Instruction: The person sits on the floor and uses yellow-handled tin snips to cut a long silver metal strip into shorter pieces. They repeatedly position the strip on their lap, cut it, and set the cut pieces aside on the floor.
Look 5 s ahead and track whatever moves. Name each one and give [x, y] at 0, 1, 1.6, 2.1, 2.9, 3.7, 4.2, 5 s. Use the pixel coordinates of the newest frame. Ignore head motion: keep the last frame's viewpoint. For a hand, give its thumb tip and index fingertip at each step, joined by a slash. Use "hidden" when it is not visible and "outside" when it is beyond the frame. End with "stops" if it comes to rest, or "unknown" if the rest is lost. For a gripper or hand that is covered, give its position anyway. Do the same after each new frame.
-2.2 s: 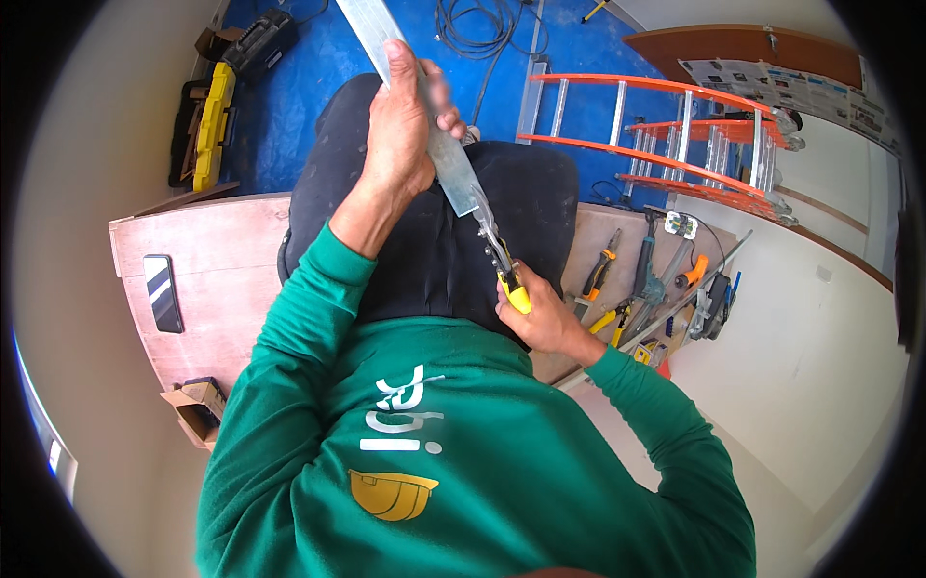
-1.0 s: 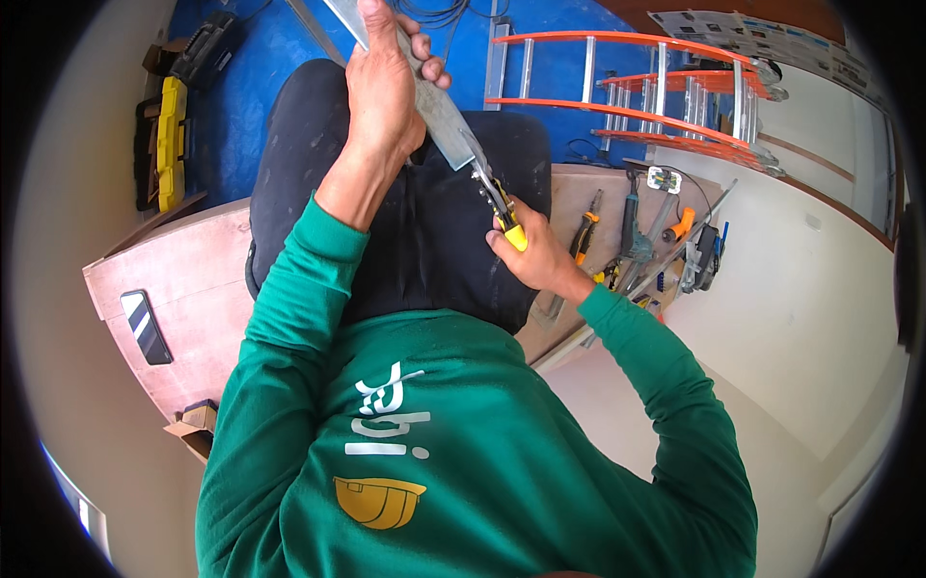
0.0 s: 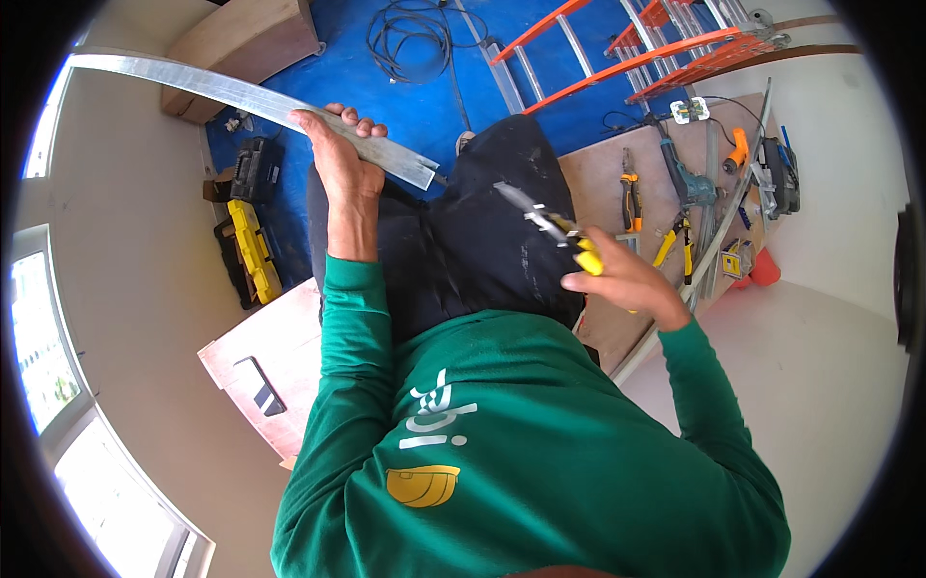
long silver metal strip: [260, 101] [236, 130] [190, 157] [144, 117] hidden [106, 93] [106, 160] [64, 155]
yellow-handled tin snips: [558, 231] [657, 259] [652, 290] stops
pliers with orange, yellow and black handles: [629, 191] [629, 191] [638, 174] [600, 102] hidden outside [327, 82] outside
left hand: [286, 119]/[337, 109] [231, 148]/[282, 136] [180, 177]/[229, 128] [94, 134]/[150, 53] unknown
right hand: [569, 280]/[581, 244] [625, 275]/[668, 272] [627, 179]/[634, 172] [618, 88]/[580, 18] unknown

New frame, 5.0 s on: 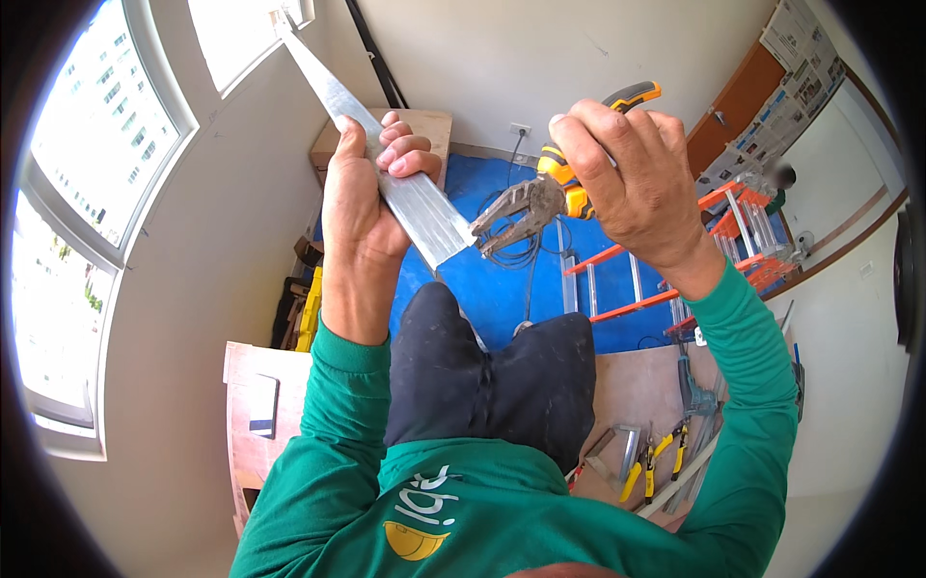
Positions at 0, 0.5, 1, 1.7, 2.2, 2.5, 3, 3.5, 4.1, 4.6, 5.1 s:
long silver metal strip: [362, 127] [355, 137] [347, 134] [345, 148] [361, 143] [369, 110] [374, 107] [373, 104] [365, 113] [352, 160] [341, 200]
pliers with orange, yellow and black handles: [564, 181] [549, 189] [538, 185] [522, 215] [545, 202] [579, 156] [605, 157] [591, 148] [577, 155] [506, 245] [526, 251]
left hand: [338, 121]/[388, 116] [335, 127]/[382, 128] [326, 131]/[376, 129] [328, 141]/[372, 139] [340, 136]/[387, 135] [362, 103]/[404, 107] [368, 99]/[414, 105] [365, 95]/[410, 101] [364, 98]/[404, 104] [343, 156]/[380, 159] [311, 181]/[361, 181]
right hand: [561, 154]/[555, 127] [540, 160]/[538, 135] [528, 163]/[530, 133] [513, 203]/[512, 184] [541, 171]/[543, 152] [585, 125]/[581, 106] [622, 128]/[608, 100] [597, 118]/[595, 104] [568, 126]/[576, 111] [508, 252]/[500, 232] [519, 252]/[515, 222]

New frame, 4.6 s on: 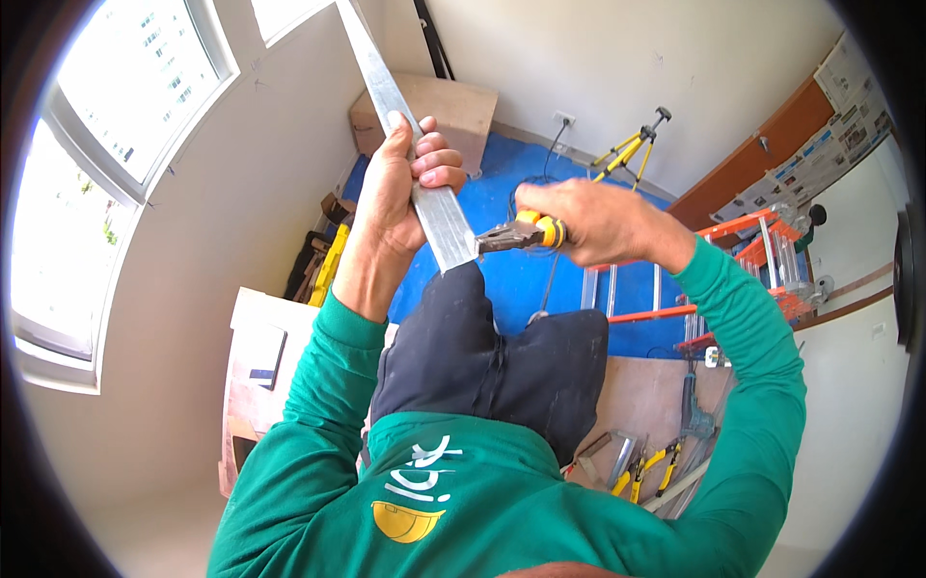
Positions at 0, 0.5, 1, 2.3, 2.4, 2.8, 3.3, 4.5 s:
long silver metal strip: [398, 118] [381, 157] [468, 184] [496, 199] [496, 201] [496, 216] [495, 235] [477, 149]
pliers with orange, yellow and black handles: [543, 228] [564, 238] [583, 359] [585, 362] [584, 362] [583, 363] [589, 355] [628, 277]
left hand: [389, 113]/[426, 122] [352, 134]/[404, 141] [484, 203]/[507, 207] [522, 225]/[545, 240] [524, 226]/[545, 242] [526, 235]/[544, 251] [522, 245]/[537, 256] [481, 148]/[520, 160]
right hand: [544, 236]/[538, 215] [556, 237]/[558, 206] [567, 365]/[570, 366] [574, 363]/[588, 374] [572, 365]/[587, 376] [569, 363]/[586, 373] [572, 364]/[585, 375] [633, 267]/[643, 245]

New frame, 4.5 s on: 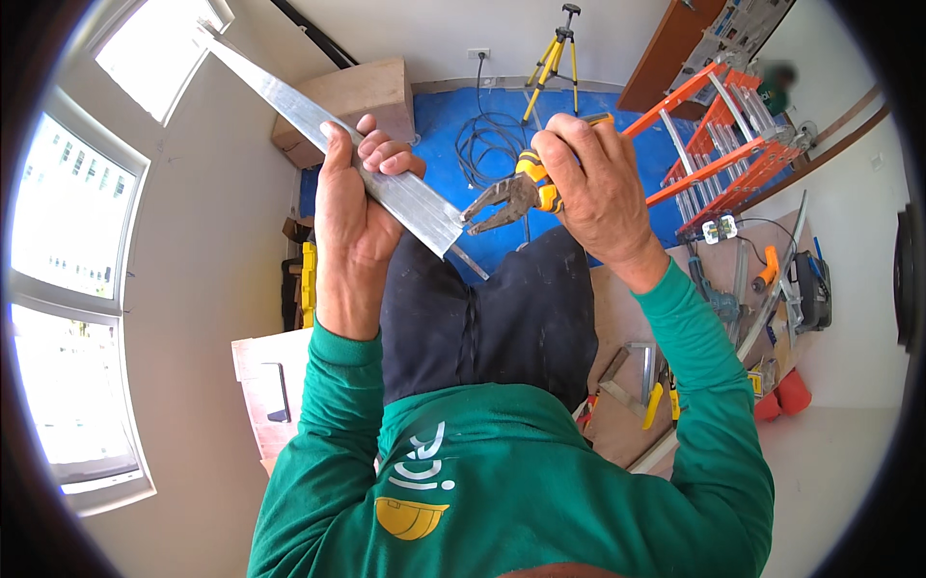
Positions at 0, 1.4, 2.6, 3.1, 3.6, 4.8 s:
long silver metal strip: [321, 130] [310, 200] [296, 204] [286, 202] [313, 210] [355, 201]
pliers with orange, yellow and black handles: [538, 181] [475, 173] [469, 236] [465, 231] [474, 250] [534, 243]
left hand: [326, 126]/[368, 116] [310, 195]/[346, 196] [272, 185]/[317, 178] [272, 183]/[310, 179] [311, 204]/[347, 204] [338, 202]/[391, 199]
right hand: [544, 167]/[534, 139] [517, 162]/[500, 150] [472, 216]/[445, 183] [450, 188]/[450, 182] [493, 268]/[485, 247] [532, 273]/[540, 241]

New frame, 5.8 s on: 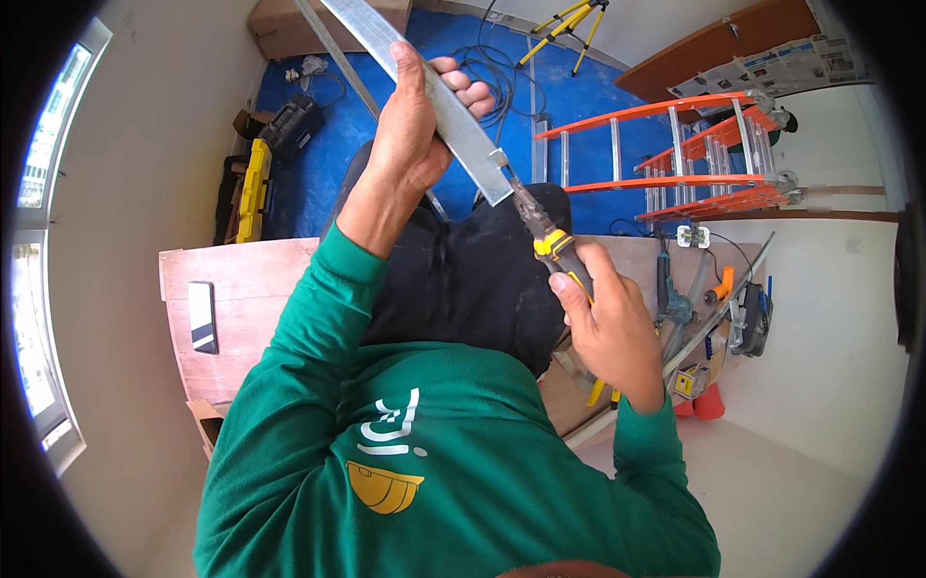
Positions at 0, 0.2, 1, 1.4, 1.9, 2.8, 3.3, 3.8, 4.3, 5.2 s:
long silver metal strip: [405, 72] [440, 65] [420, 61] [411, 69] [396, 74] [359, 64] [353, 63] [324, 13] [398, 52] [606, 66]
pliers with orange, yellow and black handles: [551, 244] [582, 242] [550, 188] [535, 196] [595, 188] [613, 304] stops
left hand: [390, 42]/[448, 61] [406, 19]/[465, 38] [425, 50]/[464, 74] [429, 65]/[460, 91] [419, 79]/[452, 103] [357, 105]/[432, 104] [359, 107]/[436, 109] [361, 86]/[437, 86] outside [710, 135]/[702, 137]
right hand: [555, 274]/[568, 260] [584, 272]/[600, 255] [567, 227]/[585, 204] [541, 221]/[556, 204] [582, 231]/[601, 229] [597, 315]/[621, 316] [539, 222]/[550, 210] [429, 163]/[451, 156] [587, 336]/[600, 316] [727, 208]/[745, 181]

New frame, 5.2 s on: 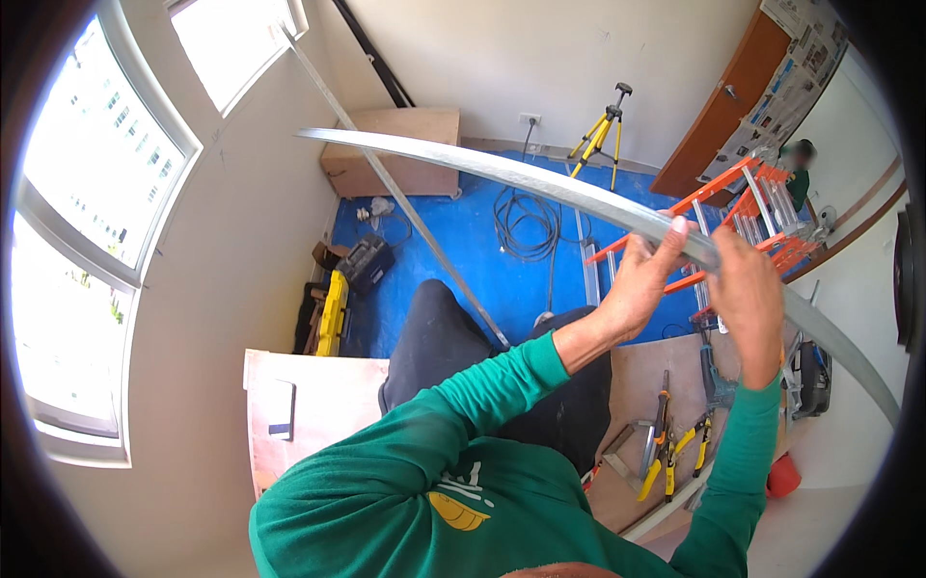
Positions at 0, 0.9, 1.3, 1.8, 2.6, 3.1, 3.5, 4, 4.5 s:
long silver metal strip: [593, 199] [630, 268] [624, 242] [515, 221] [272, 252] [247, 294] [239, 277] [262, 277] [282, 265]
left hand: [679, 229]/[682, 231] [359, 310]/[340, 285] [370, 392]/[369, 370] [400, 450]/[372, 435] [313, 451]/[298, 447] [299, 462]/[292, 463] [282, 421]/[280, 429] [269, 297]/[276, 307] [270, 169]/[283, 176]
right hand: [722, 284]/[731, 254] [756, 265]/[756, 257] [756, 177]/[749, 157] [594, 131]/[557, 124] [409, 253]/[401, 248] [536, 295]/[529, 293] [527, 301]/[523, 300] [512, 310]/[507, 305] [373, 424]/[373, 405]

